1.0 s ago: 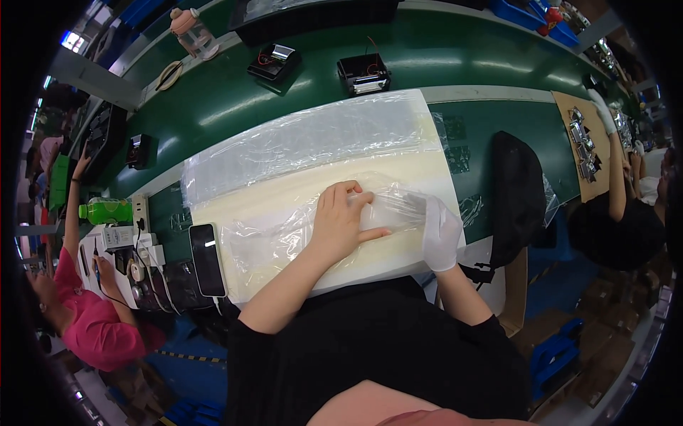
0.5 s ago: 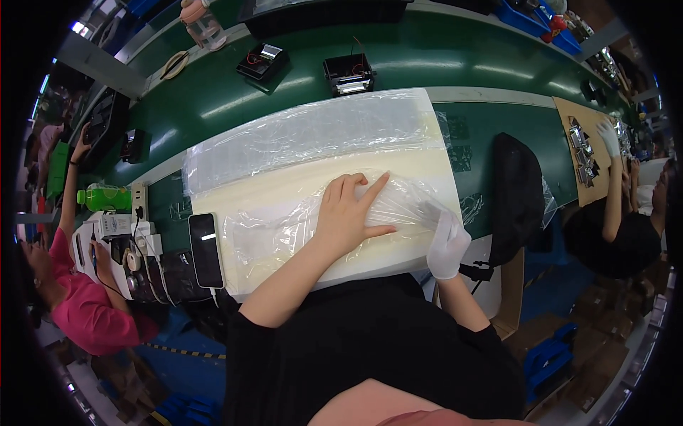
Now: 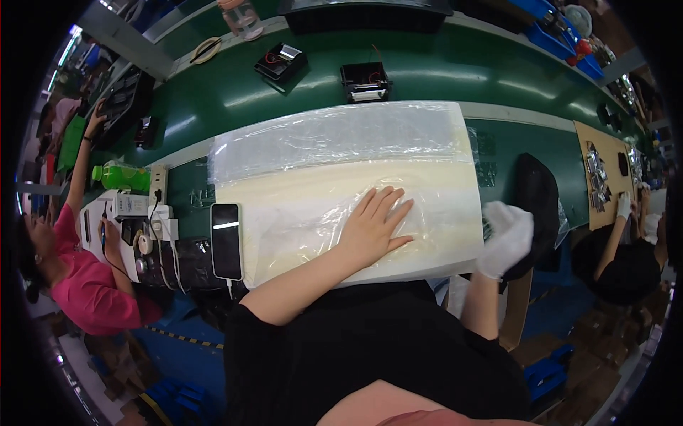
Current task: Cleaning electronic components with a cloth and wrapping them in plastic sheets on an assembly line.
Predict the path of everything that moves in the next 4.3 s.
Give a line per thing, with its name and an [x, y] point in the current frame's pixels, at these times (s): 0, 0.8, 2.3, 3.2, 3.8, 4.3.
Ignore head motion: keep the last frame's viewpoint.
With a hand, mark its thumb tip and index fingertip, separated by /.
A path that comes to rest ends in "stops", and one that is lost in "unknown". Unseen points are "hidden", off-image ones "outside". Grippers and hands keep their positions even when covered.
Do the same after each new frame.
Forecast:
clear plastic sheet: [357, 226] [346, 232] [330, 249] stops
black electronic housing with reflector and wires: [281, 64] [281, 64] [281, 64] [277, 166] [326, 134] [289, 76]
left hand: [417, 240]/[411, 200] [412, 235]/[408, 198] [358, 151]/[360, 123] [226, 87]/[268, 126] [298, 61]/[321, 97] [218, 116]/[185, 109]
right hand: [501, 212]/[492, 202] [406, 250]/[418, 231] [474, 237]/[465, 228] [318, 146]/[316, 145] [356, 153]/[353, 146] [466, 209]/[469, 185]

